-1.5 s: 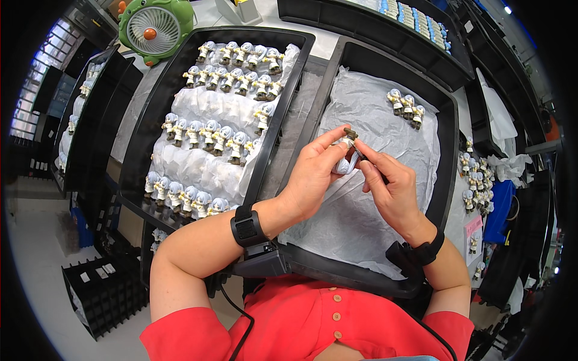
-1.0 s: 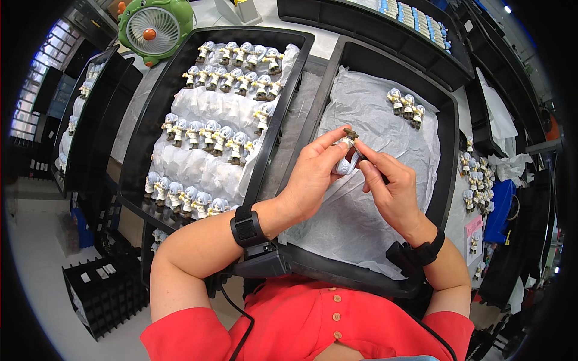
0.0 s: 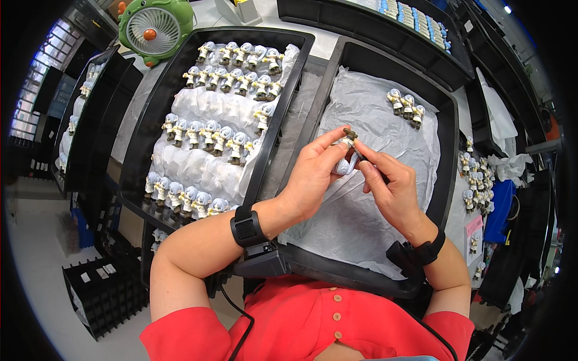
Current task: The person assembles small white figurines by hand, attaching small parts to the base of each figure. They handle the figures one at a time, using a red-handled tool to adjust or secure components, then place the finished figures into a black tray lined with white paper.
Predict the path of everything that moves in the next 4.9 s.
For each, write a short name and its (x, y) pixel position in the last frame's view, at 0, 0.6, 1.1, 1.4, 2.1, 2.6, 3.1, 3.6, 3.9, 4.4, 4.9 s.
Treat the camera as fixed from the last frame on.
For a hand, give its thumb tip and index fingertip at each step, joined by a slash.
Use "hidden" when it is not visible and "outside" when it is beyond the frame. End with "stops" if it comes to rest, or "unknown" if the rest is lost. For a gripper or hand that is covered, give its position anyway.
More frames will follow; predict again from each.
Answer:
small white figurine: (345, 153) (345, 152) (344, 152) (345, 152) (347, 162) (394, 226) (376, 193) (362, 170) (356, 160) (341, 150) (343, 153)
black craft knife: (383, 178) (384, 177) (384, 177) (373, 162) (373, 165) (391, 150) (390, 165) (399, 162) (398, 168) (377, 156) (371, 158)
left hand: (343, 144)/(351, 131) (343, 143)/(351, 130) (343, 143)/(350, 128) (349, 143)/(351, 123) (352, 141)/(361, 135) (396, 248)/(428, 242) (385, 310)/(412, 293) (403, 292)/(412, 269) (368, 161)/(370, 134) (332, 130)/(350, 122) (336, 131)/(353, 126)
right hand: (364, 166)/(357, 143) (365, 166)/(357, 142) (365, 165)/(358, 141) (375, 159)/(368, 143) (376, 159)/(369, 146) (396, 138)/(391, 126) (395, 139)/(387, 125) (406, 140)/(397, 124) (406, 140)/(399, 124) (379, 156)/(367, 135) (372, 163)/(360, 140)

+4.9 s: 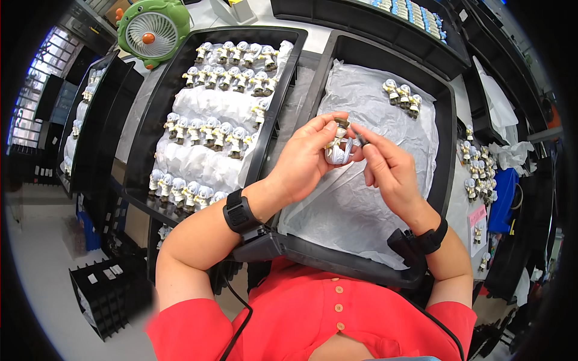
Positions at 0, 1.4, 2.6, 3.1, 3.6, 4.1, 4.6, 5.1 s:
black craft knife: (366, 146) (369, 160) (371, 161) (365, 148) (388, 164) (436, 180) (396, 183) (400, 183)
left hand: (330, 122)/(348, 116) (331, 121)/(345, 115) (331, 120)/(345, 114) (331, 118)/(344, 114) (347, 140)/(343, 121) (356, 139)/(351, 123) (360, 144)/(358, 128) (362, 147)/(360, 132)
right hand: (367, 151)/(354, 129) (356, 156)/(351, 130) (358, 154)/(352, 129) (363, 154)/(354, 133) (390, 136)/(379, 114) (400, 148)/(389, 137) (372, 156)/(374, 151) (371, 159)/(374, 155)

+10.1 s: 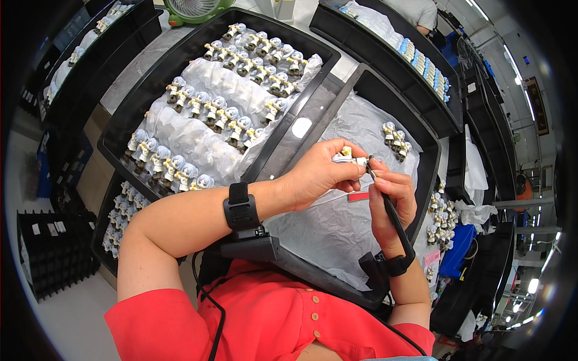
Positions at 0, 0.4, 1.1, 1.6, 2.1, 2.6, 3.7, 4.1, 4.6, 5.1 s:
small white figurine: (350, 160) (351, 160) (351, 160) (354, 159) (358, 180) (352, 155) (342, 159) (339, 163) (341, 176) (338, 187)
black craft knife: (391, 212) (391, 212) (392, 212) (414, 212) (399, 199) (388, 187) (344, 214) stops
small red sanding strip: (359, 197) (359, 197) (359, 197) (359, 197) (359, 197) (359, 197) (349, 202) (351, 195) (356, 181) (351, 189)
left hand: (365, 167)/(367, 158) (365, 168)/(366, 159) (366, 168)/(366, 158) (361, 165)/(364, 150) (365, 187)/(372, 171) (349, 146)/(360, 137) (343, 158)/(354, 139) (344, 164)/(354, 143) (346, 194)/(355, 161) (341, 209)/(356, 172)
right hand: (368, 185)/(376, 183) (367, 185)/(377, 183) (367, 186)/(375, 184) (402, 183)/(400, 168) (376, 168)/(385, 158) (388, 170)/(396, 141) (356, 201)/(355, 195) (363, 185)/(366, 179) (357, 186)/(359, 181) (356, 194)/(359, 193)

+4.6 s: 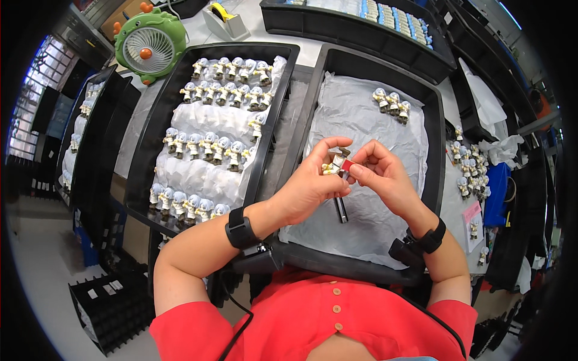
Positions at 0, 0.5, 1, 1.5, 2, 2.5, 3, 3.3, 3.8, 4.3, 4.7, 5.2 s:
small white figurine: (336, 165) (336, 176) (339, 179) (339, 176) (338, 176) (342, 181) (344, 182) stops
small red sanding strip: (348, 166) (346, 175) (347, 177) (372, 179) (357, 172) (364, 182) (365, 184) (366, 185) (367, 185) stops
left hand: (345, 181)/(348, 144) (345, 198)/(350, 156) (344, 200)/(350, 158) (349, 198)/(347, 153) (352, 197)/(348, 157) (352, 202)/(350, 164) (353, 204)/(352, 165) (352, 205)/(353, 165) (352, 206)/(354, 167) stops
right hand: (354, 169)/(356, 163) (354, 178)/(359, 175) (355, 178)/(362, 175) (351, 182)/(373, 174) (359, 180)/(358, 169) (357, 184)/(364, 172) (357, 186)/(364, 176) (359, 185)/(365, 177) (359, 185)/(366, 178) stops

